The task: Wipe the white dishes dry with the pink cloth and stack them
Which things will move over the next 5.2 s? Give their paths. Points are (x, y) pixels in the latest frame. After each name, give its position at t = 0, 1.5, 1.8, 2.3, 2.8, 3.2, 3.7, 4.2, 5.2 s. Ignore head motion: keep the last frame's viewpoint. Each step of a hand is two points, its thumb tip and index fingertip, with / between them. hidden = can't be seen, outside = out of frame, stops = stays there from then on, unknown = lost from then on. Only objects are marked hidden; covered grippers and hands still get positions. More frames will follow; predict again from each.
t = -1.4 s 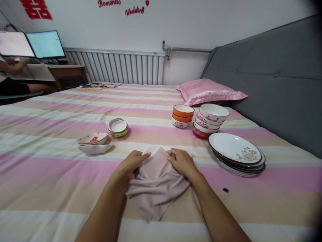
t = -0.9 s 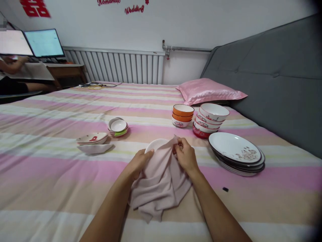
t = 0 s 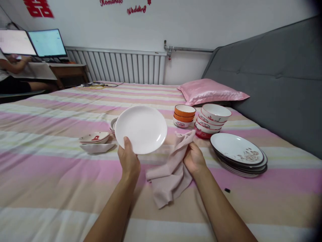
pink cloth: (172, 171) (170, 181) (171, 184) (169, 179) (169, 178) (173, 178) (175, 187) (172, 182) (171, 178)
round white plate: (141, 130) (167, 143) (167, 145) (157, 137) (161, 133) (175, 138) (163, 153) (158, 144) (165, 134)
left hand: (127, 136)/(128, 131) (152, 141)/(156, 141) (152, 142)/(156, 144) (139, 139)/(144, 137) (146, 139)/(150, 138) (155, 142)/(157, 151) (150, 140)/(153, 147) (141, 137)/(144, 140) (151, 140)/(153, 149)
right hand: (186, 139)/(185, 135) (188, 136)/(186, 132) (191, 135)/(187, 135) (177, 140)/(174, 136) (179, 139)/(176, 135) (196, 133)/(190, 134) (181, 138)/(177, 143) (177, 139)/(172, 141) (184, 137)/(177, 135)

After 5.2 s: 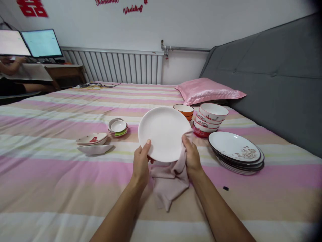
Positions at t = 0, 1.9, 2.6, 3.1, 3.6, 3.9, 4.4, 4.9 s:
pink cloth: (171, 177) (173, 181) (178, 185) (176, 180) (170, 181) (171, 179) (174, 180) (174, 180)
round white plate: (165, 134) (164, 132) (169, 147) (166, 137) (158, 131) (143, 127) (161, 132) (165, 130)
left hand: (150, 140)/(153, 149) (167, 148)/(170, 157) (156, 150)/(157, 160) (158, 145)/(160, 156) (154, 142)/(159, 155) (144, 138)/(148, 140) (154, 139)/(160, 148) (158, 137)/(169, 148)
right hand: (184, 136)/(177, 135) (183, 137)/(173, 139) (187, 138)/(180, 137) (185, 135)/(179, 132) (171, 141)/(161, 141) (166, 149)/(162, 156) (171, 144)/(169, 158) (172, 142)/(169, 155)

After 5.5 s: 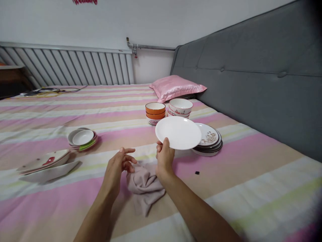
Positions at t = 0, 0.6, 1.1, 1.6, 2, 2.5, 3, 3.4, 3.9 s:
round white plate: (178, 132) (197, 133) (199, 133) (201, 133) (200, 134) (199, 135) (203, 131) (203, 130) (202, 136)
right hand: (166, 139)/(159, 143) (182, 134)/(177, 136) (182, 135)/(180, 137) (181, 137)/(183, 138) (173, 139)/(176, 139) (182, 137)/(178, 139) (190, 135)/(186, 135) (191, 134)/(187, 136) (157, 138)/(158, 140)

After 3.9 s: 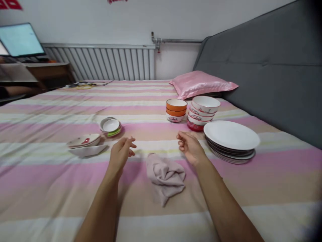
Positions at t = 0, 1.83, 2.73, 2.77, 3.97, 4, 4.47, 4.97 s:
stack of small square dishes with red pattern: (85, 141) hidden (68, 155) (69, 155) (140, 145) (140, 145) (134, 146) (134, 146)
leaf-shaped dish, white with green inside: (88, 151) (88, 151) (88, 151) (88, 151) (88, 151) (88, 151) (80, 159) (87, 150)
right hand: (179, 132)/(180, 134) (153, 169)/(150, 160) (152, 171)/(150, 162) (152, 171)/(150, 162) (152, 171)/(149, 162) (152, 171)/(149, 162) (152, 178)/(151, 168) (154, 162)/(153, 162)

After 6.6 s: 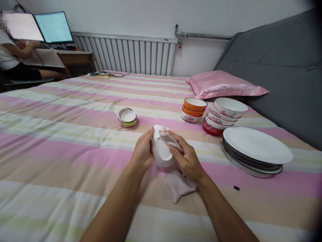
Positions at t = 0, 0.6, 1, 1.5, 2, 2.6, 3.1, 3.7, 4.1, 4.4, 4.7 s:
pink cloth: (178, 175) (180, 179) (177, 177) (176, 173) (175, 180) (184, 171) (182, 180) (177, 176) (176, 181) (178, 170) (179, 167)
leaf-shaped dish, white with green inside: (162, 147) (170, 159) (162, 148) (151, 138) (153, 134) (175, 147) (177, 151) (159, 138) (149, 132) stops
left hand: (156, 127)/(160, 129) (172, 136)/(174, 139) (153, 129)/(158, 129) (134, 127)/(142, 122) (134, 129)/(143, 121) (168, 137)/(172, 132) (172, 137)/(175, 133) (149, 130)/(158, 125) (139, 128)/(146, 122) stops
right hand: (171, 148)/(167, 132) (177, 142)/(173, 127) (171, 148)/(163, 136) (168, 151)/(160, 137) (162, 158)/(151, 148) (196, 132)/(191, 129) (191, 133)/(184, 125) (169, 149)/(164, 132) (163, 156)/(154, 144) (178, 141)/(171, 136) (184, 135)/(182, 134)

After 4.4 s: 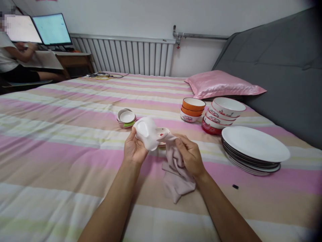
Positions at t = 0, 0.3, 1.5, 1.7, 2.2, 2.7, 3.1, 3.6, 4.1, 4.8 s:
pink cloth: (177, 169) (178, 167) (179, 167) (179, 168) (180, 165) (176, 171) (174, 175) (175, 173) (176, 167) (173, 181)
leaf-shaped dish, white with green inside: (147, 133) (148, 134) (155, 137) (155, 137) (156, 137) (156, 137) (156, 136) (156, 135) (152, 134) (152, 136)
left hand: (135, 128)/(141, 122) (136, 129)/(143, 123) (143, 130)/(151, 125) (144, 130)/(151, 126) (144, 130)/(151, 125) (146, 129)/(152, 125) (145, 129)/(152, 124) (143, 129)/(151, 123) (139, 128)/(146, 122) (143, 131)/(151, 126)
right hand: (177, 141)/(169, 137) (182, 135)/(180, 134) (182, 137)/(184, 136) (187, 133)/(191, 140) (189, 131)/(187, 135) (173, 144)/(169, 134) (172, 147)/(161, 137) (174, 147)/(164, 137) (175, 142)/(172, 132) (164, 151)/(155, 139)

